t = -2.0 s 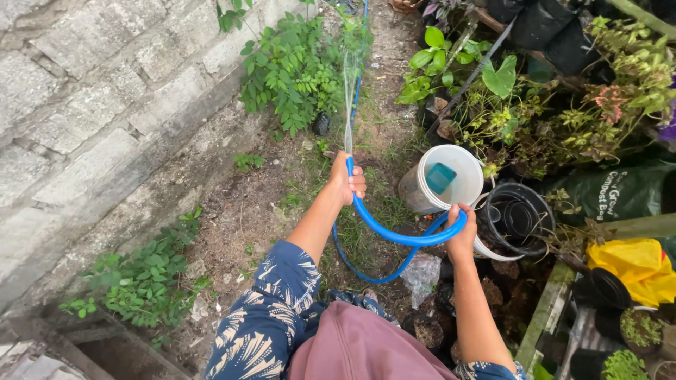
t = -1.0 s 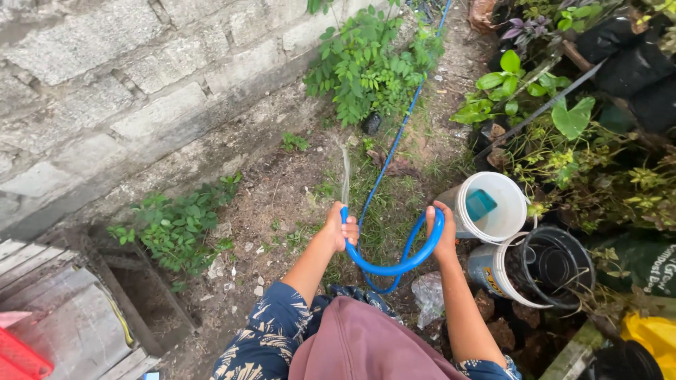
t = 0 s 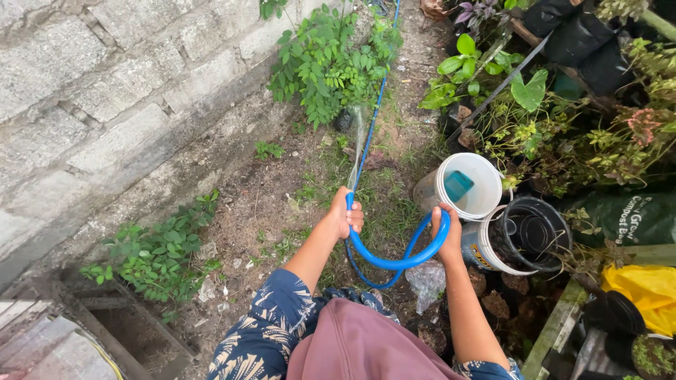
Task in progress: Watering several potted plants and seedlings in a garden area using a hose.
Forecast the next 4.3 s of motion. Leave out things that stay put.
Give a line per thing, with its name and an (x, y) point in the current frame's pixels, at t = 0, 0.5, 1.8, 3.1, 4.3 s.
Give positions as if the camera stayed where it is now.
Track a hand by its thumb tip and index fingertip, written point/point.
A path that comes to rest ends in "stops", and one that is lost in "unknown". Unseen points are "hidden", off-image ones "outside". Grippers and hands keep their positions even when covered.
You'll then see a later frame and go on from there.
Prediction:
blue garden hose: (393, 265) (395, 270) (380, 257) (482, 167) (457, 80)
left hand: (352, 189)/(351, 207) (358, 199)/(357, 215) (326, 195)/(330, 210) (554, 54)/(533, 76) outside
right hand: (435, 209)/(440, 205) (437, 212)/(442, 208) (428, 202)/(433, 198) (515, 189)/(508, 192) (491, 114)/(492, 124)

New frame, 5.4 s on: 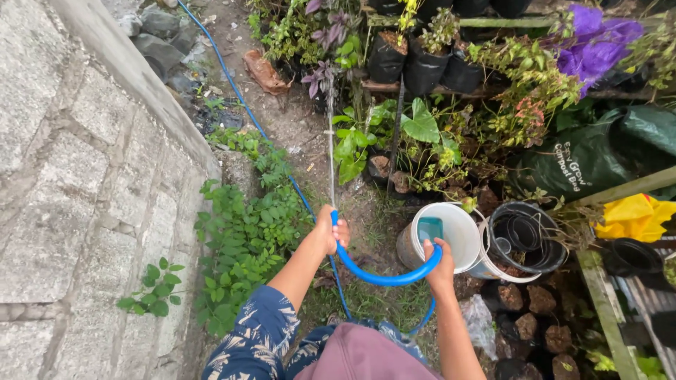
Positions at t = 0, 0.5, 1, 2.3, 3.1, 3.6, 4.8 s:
blue garden hose: (380, 281) (375, 268) (353, 184) (293, 24) outside outside outside
left hand: (335, 207)/(336, 223) (333, 200)/(333, 215) (309, 116)/(312, 130) outside outside outside outside
right hand: (426, 242)/(434, 240) (416, 225)/(423, 223) (391, 156)/(395, 159) (320, 58)/(326, 69) (290, 12)/(293, 20) outside outside

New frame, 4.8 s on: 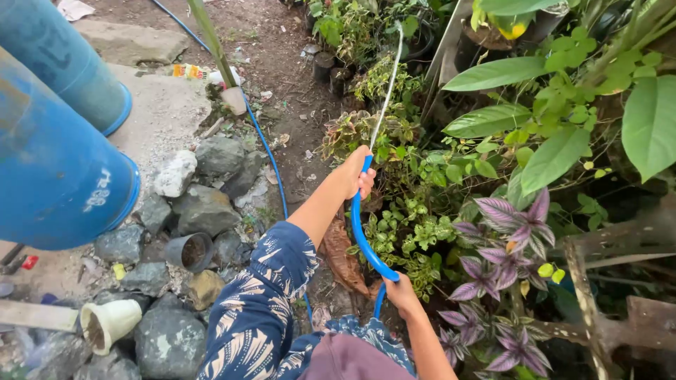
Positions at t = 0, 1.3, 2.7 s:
blue garden hose: (359, 236) (384, 201) (378, 196)
left hand: (372, 152)/(366, 170) (412, 118)/(402, 134) (378, 111)/(377, 133)
right hand: (383, 272)/(384, 282) (410, 227)/(403, 239) (410, 240)/(441, 230)

